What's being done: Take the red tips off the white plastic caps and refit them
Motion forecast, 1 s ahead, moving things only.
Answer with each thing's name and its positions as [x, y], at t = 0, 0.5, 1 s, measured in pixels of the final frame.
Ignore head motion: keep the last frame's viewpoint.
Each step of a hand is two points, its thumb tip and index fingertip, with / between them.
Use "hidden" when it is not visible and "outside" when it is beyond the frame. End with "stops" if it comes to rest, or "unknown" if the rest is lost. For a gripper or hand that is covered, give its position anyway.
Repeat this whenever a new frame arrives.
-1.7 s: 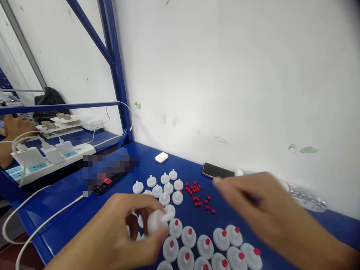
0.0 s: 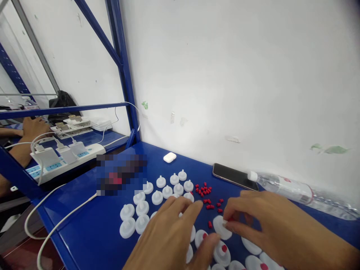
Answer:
white plastic cap: [222, 227] [212, 237] [174, 194]
left hand: [212, 238]/[206, 212] [217, 254]/[222, 226] [183, 199]/[179, 192]

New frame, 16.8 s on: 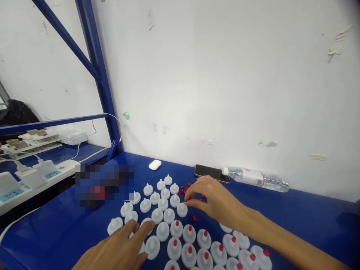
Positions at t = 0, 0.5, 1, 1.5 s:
white plastic cap: [182, 210] [182, 197] [187, 206] [190, 221]
small red tip: hidden [180, 190] [187, 197] [199, 209]
right hand: [186, 206]/[186, 204] [185, 194]/[182, 195] [198, 223]/[190, 222] [197, 233]/[196, 238]

